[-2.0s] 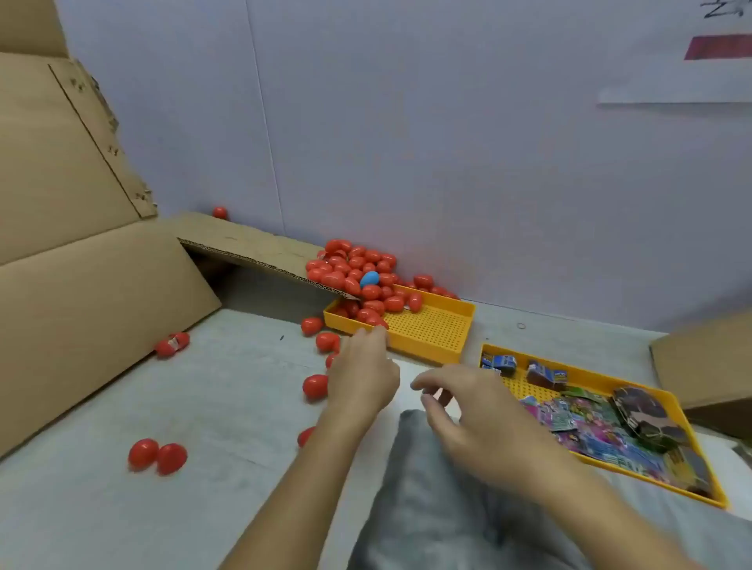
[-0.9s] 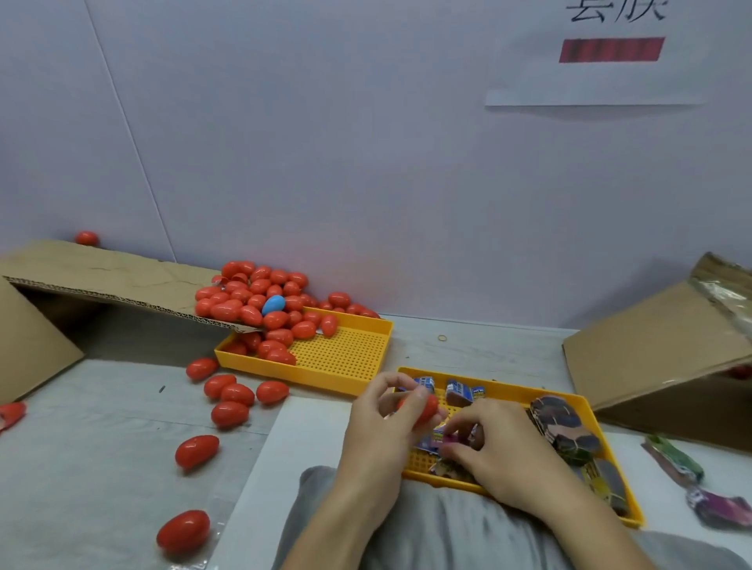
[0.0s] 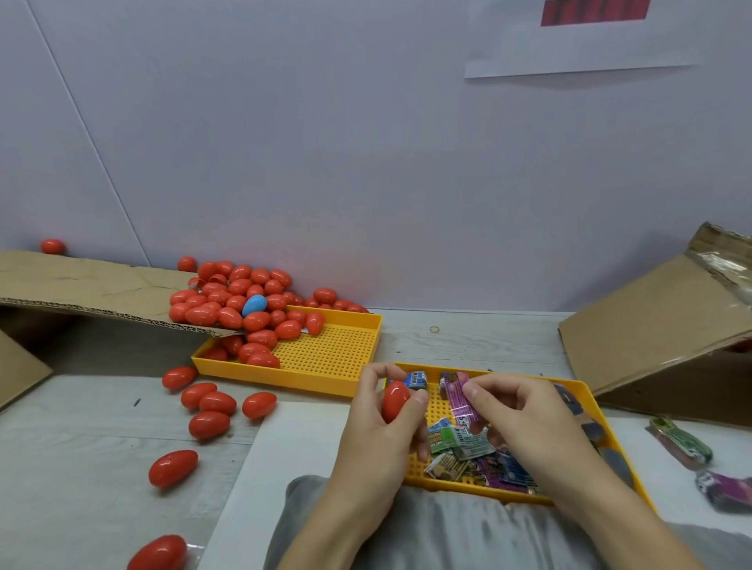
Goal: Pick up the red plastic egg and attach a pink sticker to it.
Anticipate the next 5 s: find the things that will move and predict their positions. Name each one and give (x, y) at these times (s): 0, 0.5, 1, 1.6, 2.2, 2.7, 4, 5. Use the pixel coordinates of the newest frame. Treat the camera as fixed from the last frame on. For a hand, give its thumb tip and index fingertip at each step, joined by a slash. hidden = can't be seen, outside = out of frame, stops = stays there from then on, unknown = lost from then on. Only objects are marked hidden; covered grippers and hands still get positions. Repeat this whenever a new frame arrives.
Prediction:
red plastic egg: (396, 401) (401, 409) (418, 391) (419, 393) (400, 393) (391, 407) (404, 410) (396, 408)
pink sticker sleeve: (461, 400) (448, 401) (467, 392) (465, 393) (464, 387) (441, 392) (447, 386) (438, 391)
left hand: (423, 392)/(409, 380) (442, 396)/(440, 402) (442, 395)/(417, 358) (455, 406)/(428, 369) (397, 385)/(427, 374) (439, 390)/(431, 402) (445, 406)/(441, 391) (439, 393)/(445, 401)
right hand: (464, 381)/(452, 393) (446, 387)/(433, 398) (471, 373)/(460, 386) (468, 374)/(458, 385) (471, 371)/(456, 382) (444, 383)/(434, 390) (453, 383)/(451, 403) (443, 394)/(435, 399)

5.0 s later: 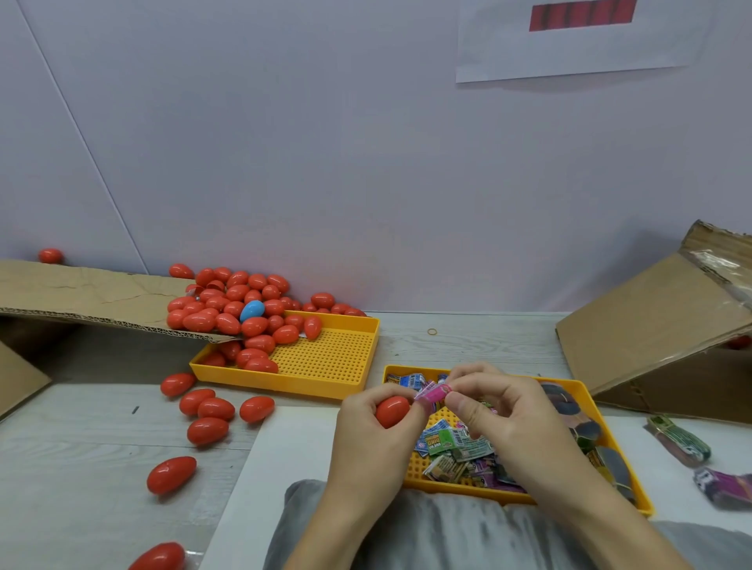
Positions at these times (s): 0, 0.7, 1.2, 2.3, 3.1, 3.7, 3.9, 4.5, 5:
red plastic egg: (392, 410) (435, 380) (458, 384) (450, 381) (462, 383) (459, 387) (463, 389) stops
pink sticker sleeve: (434, 393) (486, 371) (480, 371) (468, 366) (482, 375) (476, 380) stops
left hand: (435, 395)/(441, 402) (471, 381)/(452, 376) (471, 386)/(473, 374) (471, 384)/(456, 369) (481, 392)/(461, 367) (478, 394)/(461, 367) (482, 396)/(460, 366) (488, 405)/(460, 367) (488, 405)/(462, 366)
right hand: (439, 395)/(431, 401) (494, 362)/(485, 369) (486, 364)/(480, 370) (475, 376)/(473, 375) (480, 367)/(480, 372) (476, 372)/(474, 371) (479, 369)/(475, 373) (483, 371)/(475, 374) (490, 372)/(467, 370)

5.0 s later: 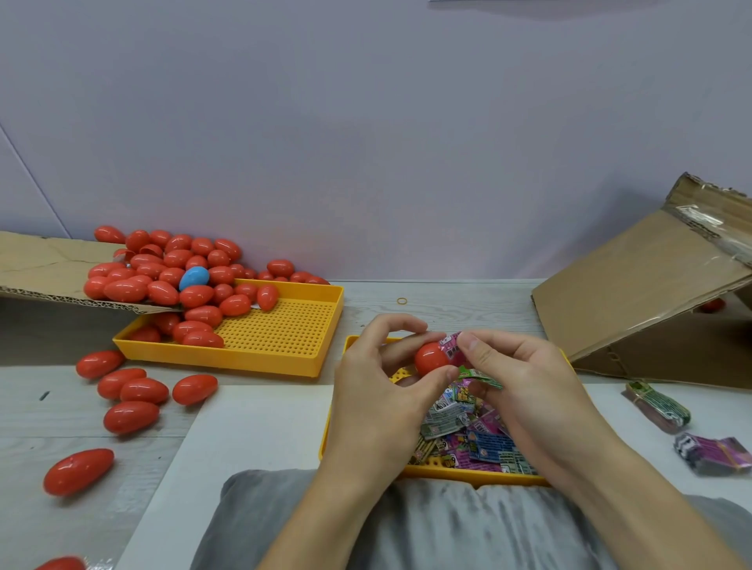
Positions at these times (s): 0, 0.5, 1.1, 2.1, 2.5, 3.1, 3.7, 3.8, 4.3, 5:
red plastic egg: (435, 357) (433, 357) (423, 349) (428, 348) (425, 350) (432, 348) (426, 347) (425, 346) (433, 345) (435, 342)
pink sticker sleeve: (452, 348) (448, 350) (438, 336) (432, 340) (426, 343) (432, 347) (426, 347) (425, 346) (433, 350) (433, 339)
left hand: (461, 374)/(432, 331) (459, 372)/(431, 331) (451, 352)/(444, 328) (442, 345)/(429, 339) (440, 345)/(447, 338) (416, 329)/(439, 327) (408, 325)/(445, 346) (405, 324)/(443, 344) (428, 332)/(449, 343) (429, 333)/(419, 340)
right hand: (463, 335)/(437, 335) (451, 336)/(439, 342) (448, 356)/(438, 331) (415, 377)/(429, 336) (419, 376)/(421, 332) (415, 368)/(417, 321) (410, 366)/(420, 311) (411, 367)/(422, 309) (418, 363)/(420, 316) (435, 357)/(424, 319)

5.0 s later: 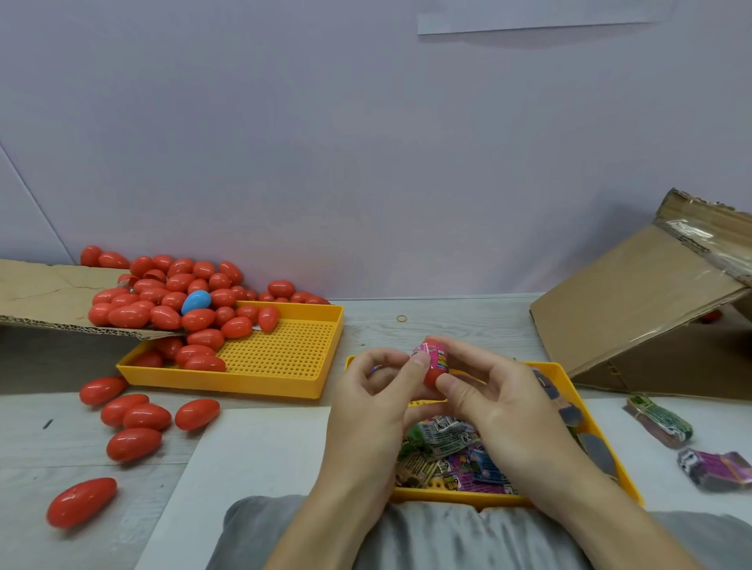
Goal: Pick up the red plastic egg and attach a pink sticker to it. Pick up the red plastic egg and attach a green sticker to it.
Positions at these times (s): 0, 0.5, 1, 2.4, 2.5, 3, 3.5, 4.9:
red plastic egg: (434, 363) (434, 365) (433, 364) outside outside hidden hidden hidden
pink sticker sleeve: (432, 360) (434, 366) (433, 365) outside outside hidden hidden hidden
red plastic egg: (268, 319) (268, 319) (268, 319) (268, 319) (268, 319) (268, 319) (269, 315) (450, 368)
left hand: (427, 355)/(419, 360) (414, 356)/(453, 375) (421, 358)/(454, 371) (412, 354)/(426, 360) (411, 353)/(427, 360) (383, 370)/(409, 366) (277, 316)/(275, 307) (431, 339)/(458, 350)
right hand: (434, 377)/(423, 340) (413, 379)/(423, 336) (415, 383)/(423, 337) (692, 199)/(652, 219) (638, 231)/(611, 235) (460, 375)/(439, 382) (473, 375)/(457, 385) (464, 366)/(443, 354)

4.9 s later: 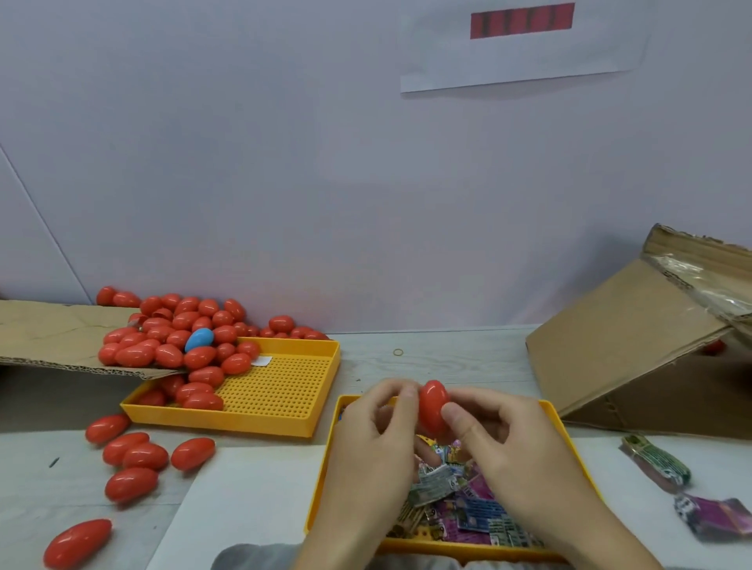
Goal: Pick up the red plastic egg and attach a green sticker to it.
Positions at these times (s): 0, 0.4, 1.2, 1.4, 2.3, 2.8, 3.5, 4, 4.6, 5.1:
red plastic egg: (434, 408) (443, 393) (430, 390) (425, 389) (427, 399) (364, 385) (370, 384) (371, 384) (397, 401) (395, 417)
green sticker sleeve: (400, 481) (400, 481) (400, 481) (400, 481) (400, 481) (400, 481) (400, 481) (412, 472) (447, 407) (441, 408)
left hand: (411, 381)/(437, 392) (453, 408)/(445, 371) (444, 392)/(440, 375) (413, 388)/(437, 381) (418, 392)/(452, 387) (376, 377)/(368, 369) (383, 374)/(379, 365) (386, 374)/(385, 369) (424, 414)/(430, 388) (444, 400)/(441, 413)
right hand: (442, 409)/(424, 396) (460, 387)/(425, 394) (445, 398)/(427, 390) (439, 404)/(432, 388) (421, 421)/(426, 383) (435, 436)/(429, 436) (398, 468)/(404, 457) (409, 444)/(411, 456) (456, 387)/(448, 411) (450, 386)/(442, 409)

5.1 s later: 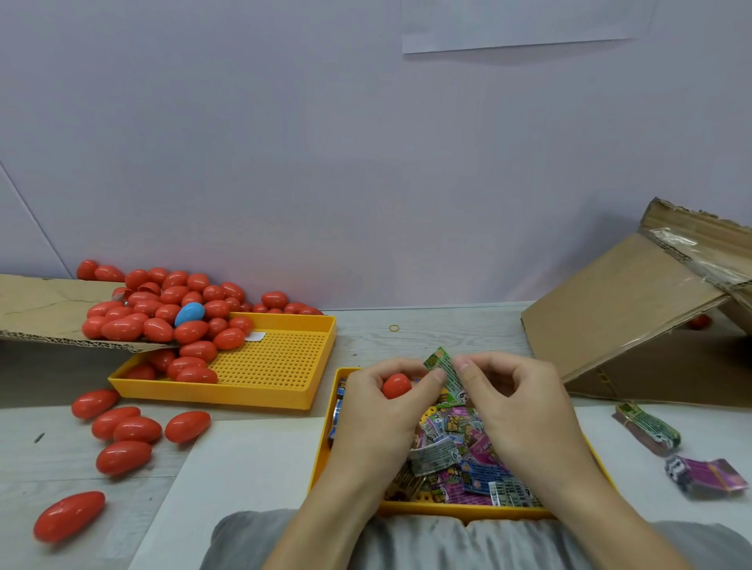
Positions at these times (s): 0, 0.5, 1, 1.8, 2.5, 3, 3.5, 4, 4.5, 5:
red plastic egg: (397, 385) (395, 385) (401, 388) (398, 384) (414, 391) (400, 385) (394, 383) (410, 382) (430, 369) (429, 369)
green sticker sleeve: (445, 375) (442, 376) (450, 378) (444, 367) (456, 379) (447, 378) (441, 378) (468, 359) (464, 356) (445, 356)
left hand: (447, 368)/(445, 380) (449, 368)/(443, 390) (456, 372)/(440, 398) (431, 355)/(446, 385) (452, 361)/(454, 374) (434, 368)/(440, 372) (428, 363)/(434, 376) (415, 377)/(413, 360) (441, 367)/(440, 353) (457, 373)/(432, 358)
right hand: (454, 354)/(446, 376) (454, 355)/(445, 365) (456, 354)/(450, 371) (454, 360)/(449, 392) (458, 354)/(448, 392) (456, 363)/(432, 379) (453, 369)/(437, 367) (474, 347)/(471, 354) (470, 347)/(468, 350) (455, 358)/(452, 360)

